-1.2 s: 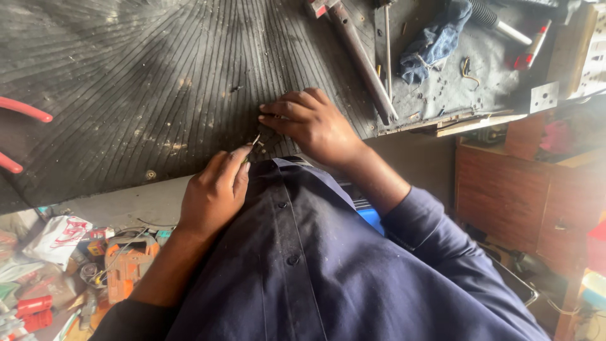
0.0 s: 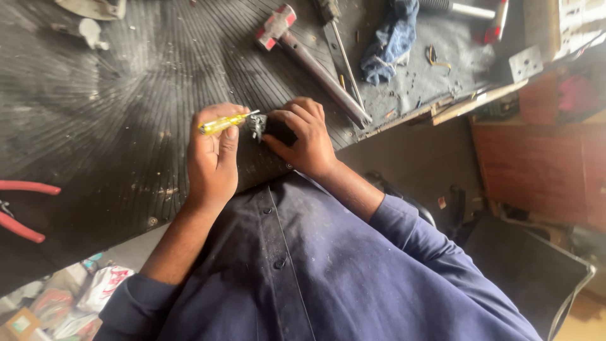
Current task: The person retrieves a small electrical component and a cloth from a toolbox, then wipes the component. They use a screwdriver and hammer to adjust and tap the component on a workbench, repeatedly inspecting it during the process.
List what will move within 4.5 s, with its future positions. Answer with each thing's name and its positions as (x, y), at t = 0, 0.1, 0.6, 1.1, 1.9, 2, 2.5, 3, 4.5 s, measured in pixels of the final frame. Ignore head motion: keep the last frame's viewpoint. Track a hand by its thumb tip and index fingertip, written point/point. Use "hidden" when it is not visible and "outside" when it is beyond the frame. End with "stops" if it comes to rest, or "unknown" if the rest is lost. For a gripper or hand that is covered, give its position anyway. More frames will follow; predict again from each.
small yellow-handled screwdriver: (227, 122) (230, 120) (251, 90) (253, 94) (250, 90) (251, 91) (247, 84) (248, 87) (230, 87)
small grey electrical component: (259, 127) (260, 125) (259, 127) (256, 127) (258, 126) (258, 125) (261, 122) (271, 124) (269, 127)
red-headed hammer: (308, 63) (308, 63) (308, 63) (308, 63) (308, 63) (308, 63) (308, 63) (308, 61) (314, 27)
left hand: (235, 128)/(233, 115) (237, 125)/(234, 113) (257, 99)/(236, 57) (256, 102)/(244, 63) (264, 96)/(245, 66) (265, 96)/(245, 67) (262, 89)/(239, 56) (262, 92)/(255, 68) (248, 92)/(241, 76)
right hand: (268, 140)/(272, 115) (268, 140)/(273, 115) (269, 141)/(271, 118) (267, 142)/(268, 118) (267, 140)/(270, 116) (267, 140)/(270, 116) (269, 140)/(270, 115) (307, 94)/(313, 73) (327, 52)/(329, 22)

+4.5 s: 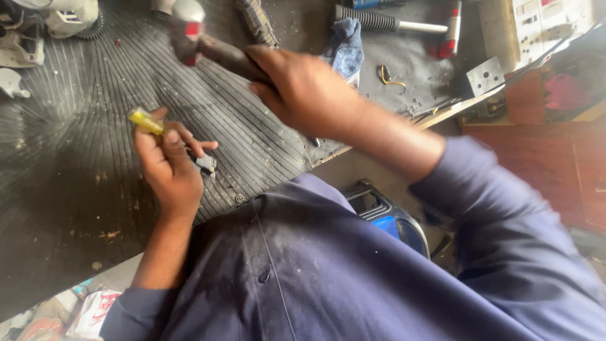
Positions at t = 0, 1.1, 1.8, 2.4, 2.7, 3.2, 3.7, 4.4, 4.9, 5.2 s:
small yellow-handled screwdriver: (156, 128) (305, 153) (277, 172) (274, 178) (278, 187) (303, 204) (319, 195) (303, 189) (306, 192) (314, 195)
small grey electrical component: (205, 165) (320, 187) (331, 173) (314, 181) (316, 181) (313, 188) (315, 187) stops
red-headed hammer: (239, 61) (254, 98) stops
left hand: (176, 132)/(170, 114) (309, 156)/(318, 149) (285, 177)/(265, 158) (274, 191)/(267, 172) (279, 196)/(272, 182) (305, 213)/(302, 202) (312, 215)/(325, 203) (310, 197)/(306, 190) (319, 188)/(311, 180) (325, 191)/(324, 176)
right hand: (249, 89)/(248, 57) (311, 195)/(326, 169) (328, 181)/(336, 171) (311, 193)/(319, 186) (312, 196)/(317, 189) (317, 198)/(320, 190) (316, 196)/(322, 186) stops

